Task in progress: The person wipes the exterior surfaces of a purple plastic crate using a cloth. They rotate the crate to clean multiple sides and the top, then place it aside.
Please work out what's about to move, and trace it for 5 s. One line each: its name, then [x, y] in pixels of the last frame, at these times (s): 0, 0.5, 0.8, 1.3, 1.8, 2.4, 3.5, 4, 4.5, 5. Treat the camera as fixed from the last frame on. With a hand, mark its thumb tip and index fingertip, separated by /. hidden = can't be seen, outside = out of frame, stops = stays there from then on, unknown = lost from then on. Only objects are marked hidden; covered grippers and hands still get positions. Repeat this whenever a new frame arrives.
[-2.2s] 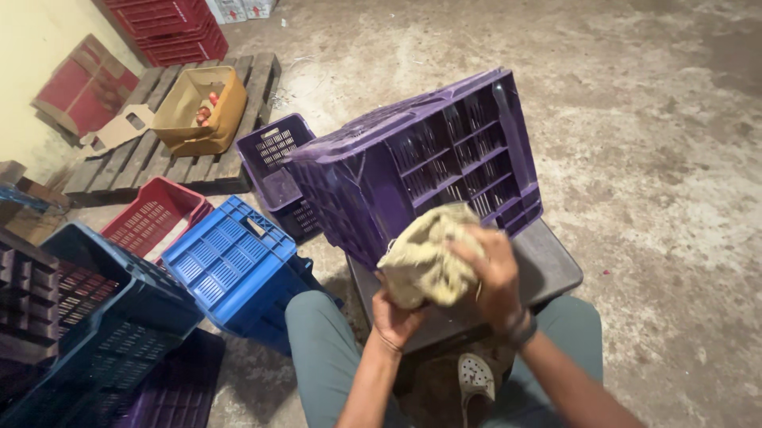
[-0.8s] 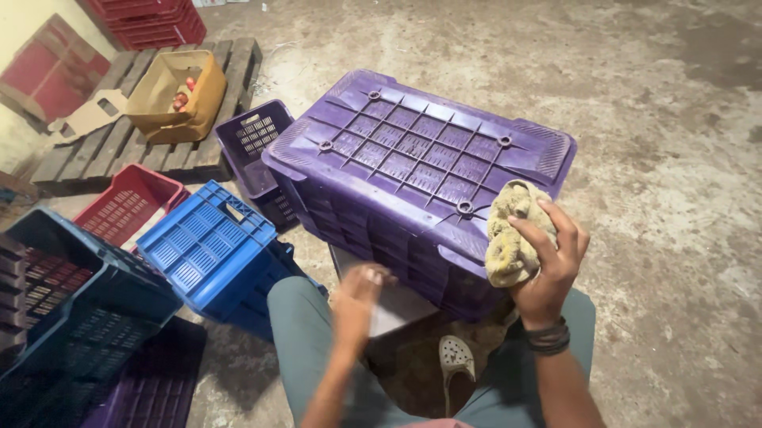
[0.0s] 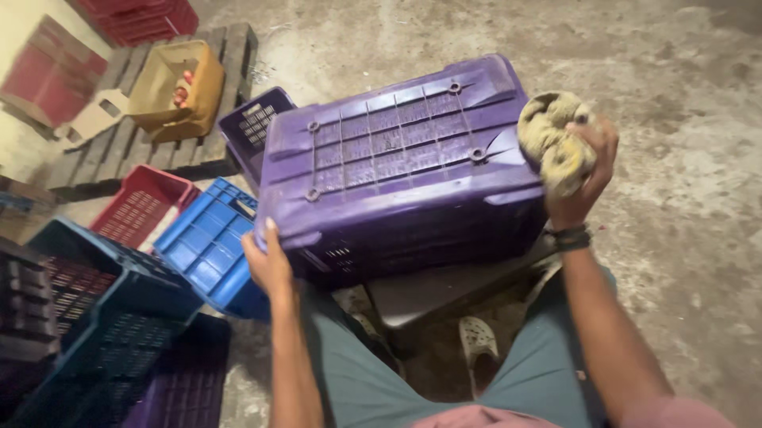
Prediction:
large purple plastic crate: [402, 178] [447, 174] [458, 183] [453, 192] [467, 173] [495, 111] [477, 101] [429, 120] [423, 131] [434, 129]
pale yellow cloth: [556, 140] [605, 57] [642, 128] [590, 202] [633, 95] [422, 163] [411, 178] [420, 116] [450, 72] [435, 226]
left hand: [269, 217]/[264, 225] [438, 312]/[427, 307] [290, 229]/[301, 213] [325, 268]/[341, 226] [351, 162]/[350, 144] [352, 70]/[354, 72] [343, 60]/[344, 61] [363, 101]/[335, 99] [390, 109]/[338, 104] [387, 118]/[342, 107]
right hand: [556, 150]/[573, 133] [616, 73]/[629, 45] [634, 145]/[674, 133] [565, 187]/[603, 172] [617, 128]/[669, 92] [423, 210]/[425, 204] [420, 185]/[423, 155] [413, 160]/[426, 113] [463, 56]/[477, 23] [457, 227]/[446, 207]

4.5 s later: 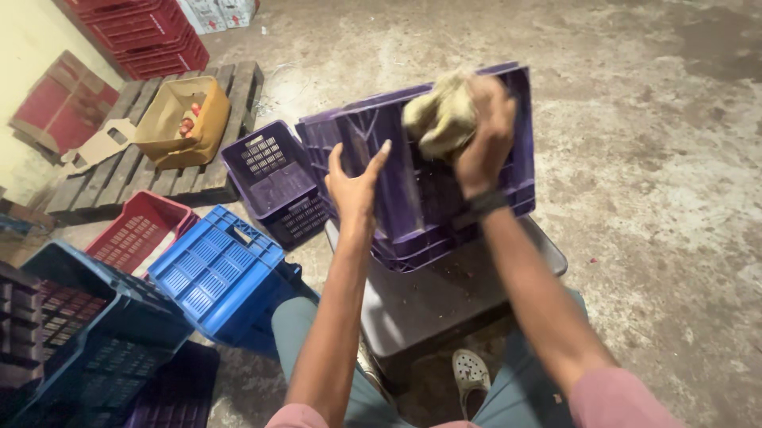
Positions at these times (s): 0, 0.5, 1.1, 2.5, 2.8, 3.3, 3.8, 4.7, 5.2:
large purple plastic crate: [419, 166] [429, 165] [417, 175] [406, 181] [406, 177] [406, 190] [408, 179] [400, 179] [408, 176]
pale yellow cloth: [443, 115] [432, 255] [496, 132] [477, 128] [413, 205] [416, 141] [414, 250] [392, 199] [414, 263]
left hand: [389, 147]/[340, 142] [386, 156]/[344, 145] [371, 171]/[337, 154] [358, 181]/[328, 164] [359, 183]/[325, 171] [369, 189]/[332, 175] [365, 192]/[331, 176] [371, 202]/[337, 180] [392, 216]/[355, 185]
right hand: [454, 101]/[465, 74] [453, 256]/[443, 237] [511, 135]/[527, 106] [487, 118]/[504, 87] [409, 217]/[420, 184] [421, 130]/[426, 103] [419, 256]/[416, 230] [391, 208]/[395, 181] [404, 273]/[407, 245]

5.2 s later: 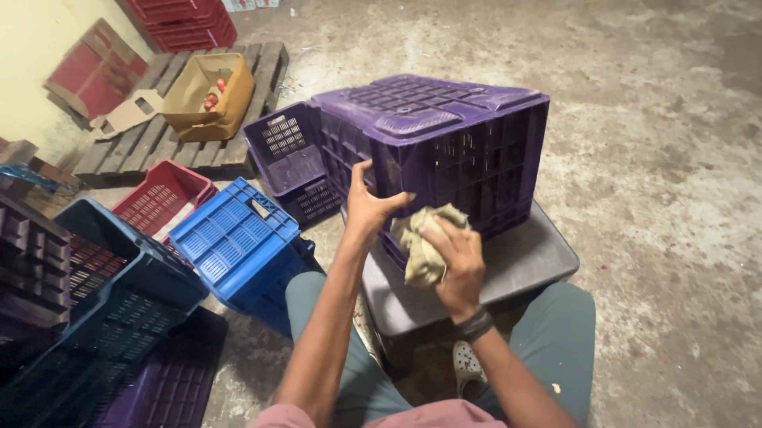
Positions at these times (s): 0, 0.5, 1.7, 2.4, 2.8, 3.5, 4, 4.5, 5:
large purple plastic crate: [429, 160] [439, 171] [441, 159] [441, 162] [435, 163] [423, 155] [421, 148] [431, 149] [444, 149]
pale yellow cloth: [427, 243] [493, 142] [458, 183] [527, 179] [532, 131] [446, 199] [459, 182] [534, 124] [447, 164]
left hand: [410, 198]/[377, 165] [415, 194]/[383, 161] [402, 197]/[376, 168] [400, 197]/[371, 169] [401, 197]/[370, 166] [401, 179]/[364, 160] [401, 167]/[361, 156] [412, 166]/[371, 143] [413, 162]/[377, 141]
right hand: [417, 252]/[423, 225] [499, 136]/[512, 112] [463, 192]/[468, 167] [540, 178]/[546, 158] [544, 132]/[551, 112] [460, 203]/[463, 185] [453, 204]/[462, 181] [543, 129]/[548, 110] [428, 190]/[431, 168]

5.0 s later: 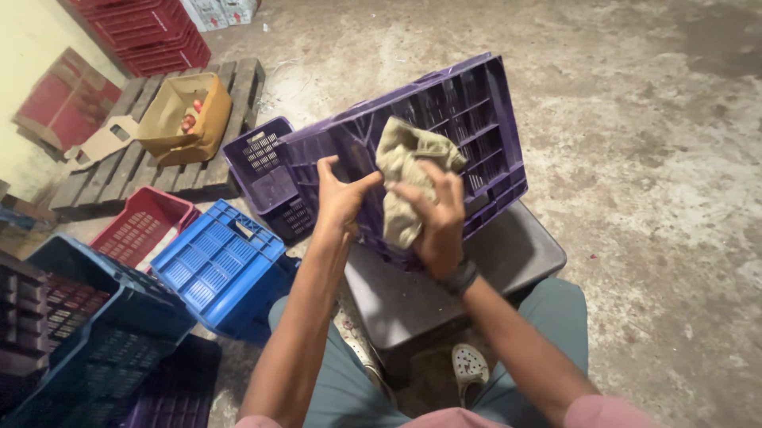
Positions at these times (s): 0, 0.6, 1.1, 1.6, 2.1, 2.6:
large purple plastic crate: [407, 160] [388, 174] [407, 169] [343, 169] [170, 228] [143, 202]
pale yellow cloth: [411, 176] [487, 89] [493, 222] [404, 259] [299, 291] [422, 269]
left hand: [381, 174]/[343, 156] [399, 188]/[358, 164] [401, 188]/[362, 156] [332, 188]/[291, 143] [99, 272]/[67, 265] [360, 268]/[358, 247]
right hand: [395, 204]/[395, 181] [510, 97]/[506, 80] [481, 243]/[503, 225] [382, 281]/[408, 263] [310, 305]/[302, 274] [423, 301]/[432, 266]

